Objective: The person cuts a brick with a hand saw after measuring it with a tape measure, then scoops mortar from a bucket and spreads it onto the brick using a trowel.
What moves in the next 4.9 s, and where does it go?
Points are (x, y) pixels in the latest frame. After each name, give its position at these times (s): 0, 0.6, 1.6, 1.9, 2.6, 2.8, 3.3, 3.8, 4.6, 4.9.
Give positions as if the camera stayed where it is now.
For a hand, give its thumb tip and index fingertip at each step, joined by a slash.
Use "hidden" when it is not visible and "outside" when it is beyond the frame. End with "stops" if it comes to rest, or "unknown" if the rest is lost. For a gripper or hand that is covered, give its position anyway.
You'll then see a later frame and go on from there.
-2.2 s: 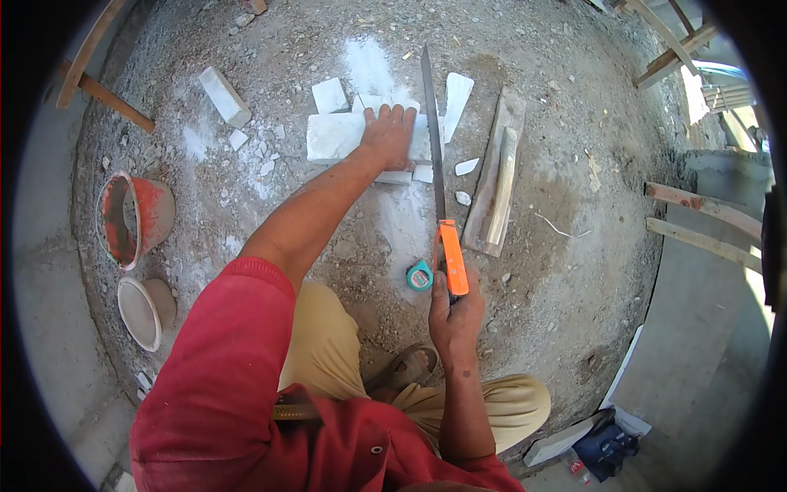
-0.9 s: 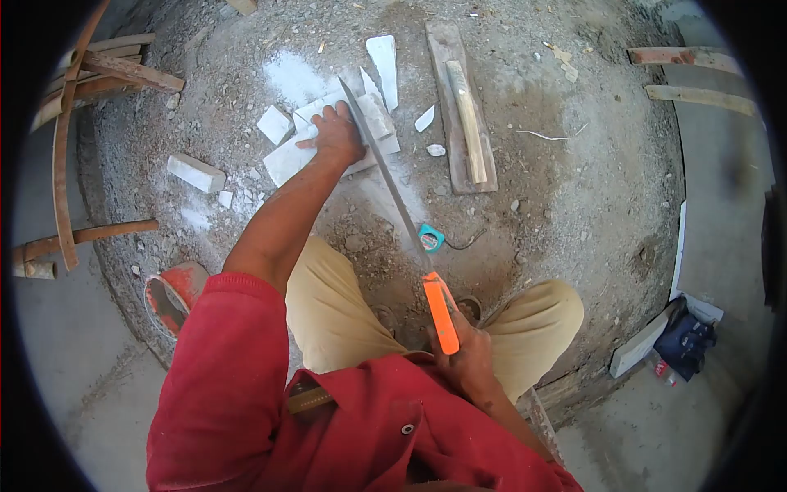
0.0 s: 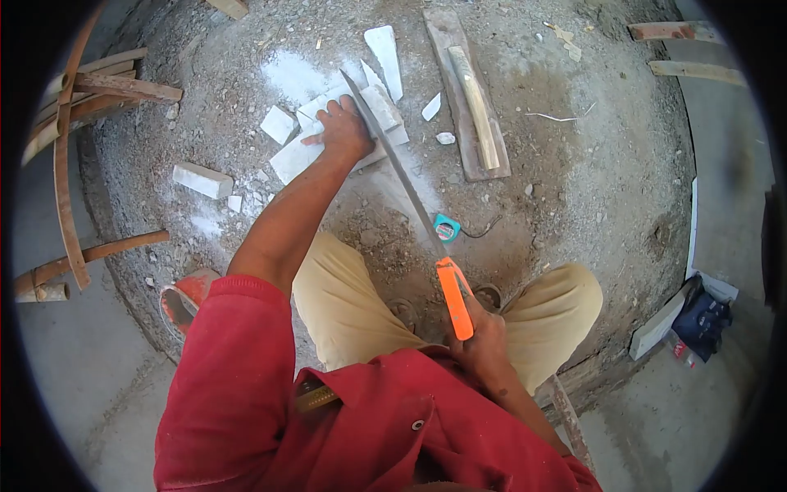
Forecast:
hand saw with orange handle: (416, 203) (383, 135) (420, 205) (397, 156) (392, 155) (423, 212) (432, 217) (418, 190) (410, 200) (405, 220)
right hand: (439, 303)/(450, 294) (411, 232)/(424, 227) (442, 307)/(452, 299) (424, 251)/(431, 238) (427, 248)/(433, 235) (452, 310)/(456, 291) (452, 302)/(461, 294) (441, 272)/(445, 254) (433, 249)/(439, 248) (447, 292)/(455, 293)

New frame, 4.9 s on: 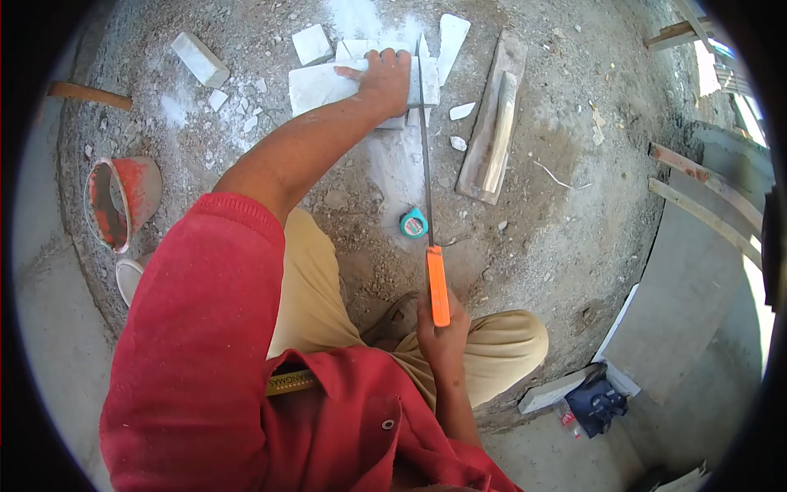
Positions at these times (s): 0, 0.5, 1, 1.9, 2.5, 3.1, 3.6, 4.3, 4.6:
hand saw with orange handle: (428, 197) (429, 205) (441, 152) (468, 115) stops
white lightweight brick: (357, 86) (357, 87) (357, 87) (384, 284) hidden hidden outside outside outside
left hand: (395, 96)/(400, 63) (394, 95)/(399, 62) (397, 105)/(400, 63) (380, 323)/(386, 240) outside unknown
right hand: (421, 286)/(427, 291) (423, 290)/(427, 292) (443, 238)/(448, 240) (415, 332)/(465, 257) unknown

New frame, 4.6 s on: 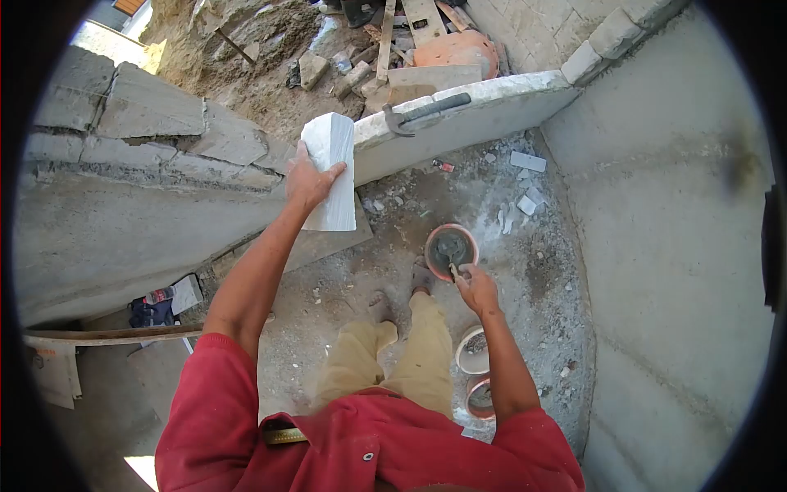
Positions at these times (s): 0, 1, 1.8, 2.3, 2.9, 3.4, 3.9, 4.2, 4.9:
white lightweight brick: (328, 172) (330, 140) (330, 142) (323, 141) stops
orange mortar bucket: (451, 252) (451, 252) (451, 252) (450, 252) (429, 279) (355, 317) (348, 384) (327, 391) (275, 375)
mason's trowel: (453, 266) (453, 266) (453, 266) (453, 266) (461, 283) (383, 310) (373, 360) (350, 384) (282, 387)
claw hammer: (423, 112) (529, 83) hidden hidden (519, 89) stops
left hand: (343, 169)/(298, 143) (341, 142)/(311, 114) (341, 138)/(307, 117) (393, 226)/(382, 201) (396, 313)/(374, 260) (320, 356)/(311, 355) (341, 404)/(345, 400) (344, 411)/(349, 402) (312, 443)/(294, 418)
right hand: (457, 280)/(463, 269) (517, 96)/(528, 99) (468, 249)/(477, 247) (468, 251)/(481, 251) (429, 311)/(437, 303) (389, 298)/(399, 266) (372, 359)/(366, 339) (360, 383)/(355, 376) (316, 401)/(293, 374)

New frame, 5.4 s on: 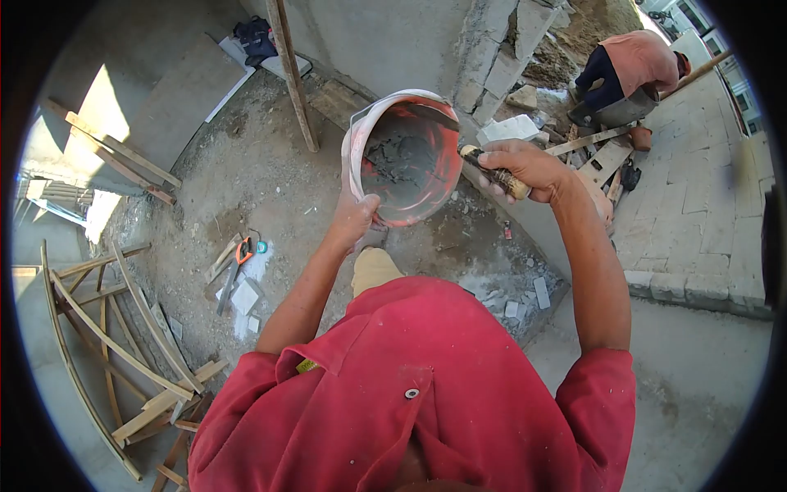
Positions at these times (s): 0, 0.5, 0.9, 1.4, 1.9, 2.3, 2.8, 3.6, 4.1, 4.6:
orange mortar bucket: (403, 159) (390, 149) (391, 142) (392, 146) (376, 153) (383, 143) (401, 145) (418, 139) (416, 150) (442, 134)
mason's trowel: (462, 144) (415, 117) (420, 110) (402, 111) (379, 132) (391, 150) (435, 107) (430, 159) (421, 175) (468, 149)
left hand: (375, 204)/(359, 166) (366, 202)/(341, 156) (361, 192)/(352, 167) (362, 190)/(352, 160) (353, 195)/(336, 154) (357, 194)/(340, 150) (372, 198)/(354, 144) (374, 195)/(370, 170) (379, 195)/(368, 155) (401, 189)/(388, 140)
right hand: (478, 161)/(475, 171) (458, 148)/(455, 138) (438, 163)/(438, 150) (427, 166)/(430, 161) (408, 171)/(407, 167) (414, 169)/(413, 163) (456, 145)/(457, 143) (447, 194)/(438, 201) (446, 202)/(442, 189) (484, 184)/(494, 166)

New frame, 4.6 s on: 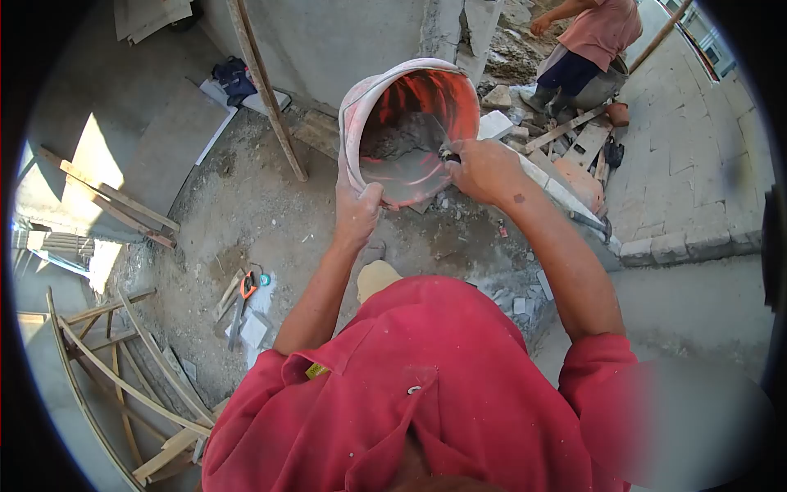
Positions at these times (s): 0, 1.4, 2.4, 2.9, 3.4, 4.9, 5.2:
white lightweight brick: (492, 125) (492, 125) (492, 125) (492, 125) (492, 125) (507, 91) (480, 93)
orange mortar bucket: (409, 133) (437, 150) (514, 133) (570, 174) stops
mason's trowel: (437, 143) (449, 193) (558, 156) (595, 192) (590, 188) (578, 93) (555, 58)
left hand: (377, 185)/(360, 145) (400, 189)/(389, 154) (488, 139)/(487, 132) (549, 173)/(548, 170) (550, 171)/(542, 168) (485, 75)/(512, 79) (448, 76)/(488, 77)
right hand: (453, 168)/(461, 151) (474, 218)/(471, 202) (563, 174)/(554, 176) (594, 203)/(591, 205) (593, 200)/(589, 202) (591, 122)/(579, 113) (566, 102)/(559, 84)

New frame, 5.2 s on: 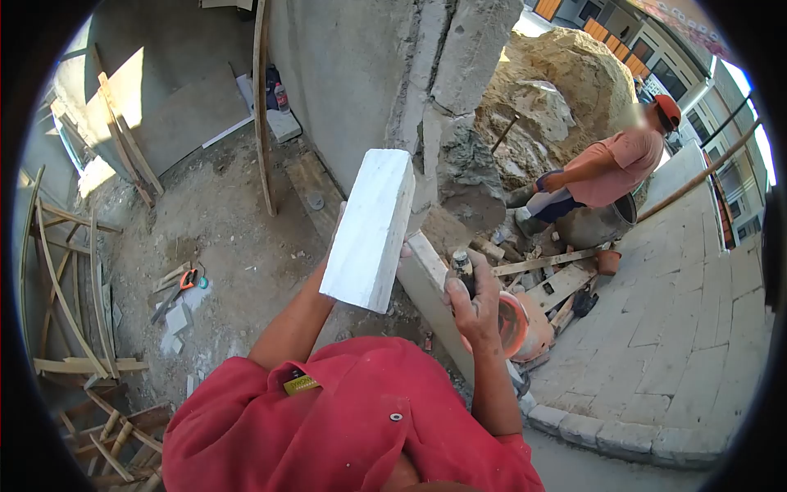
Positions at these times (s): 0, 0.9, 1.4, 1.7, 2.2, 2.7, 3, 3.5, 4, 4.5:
white lightweight brick: (369, 230) (280, 217) (287, 227) (297, 222) (307, 239) (311, 202) (305, 196) (305, 184) (299, 182) (307, 184)
mason's trowel: (467, 215) (377, 185) (323, 197) (385, 232) (404, 168) (343, 238) (361, 279) (349, 223) (348, 210) (378, 230)
left hand: (338, 202)/(396, 212) (243, 191)/(298, 200) (255, 193)/(310, 200) (259, 194)/(311, 202) (270, 203)/(324, 212) (276, 177)/(317, 182) (263, 173)/(308, 175) (263, 158)/(307, 159) (272, 165)/(289, 161) (266, 165)/(303, 162)
right hand: (449, 276)/(458, 250) (382, 252)/(385, 225) (364, 221)/(356, 228) (410, 258)/(408, 257) (447, 191)/(452, 174) (398, 259)/(400, 241) (414, 292)/(415, 271) (396, 225)/(387, 246) (396, 244)/(409, 220) (433, 237)/(428, 241)

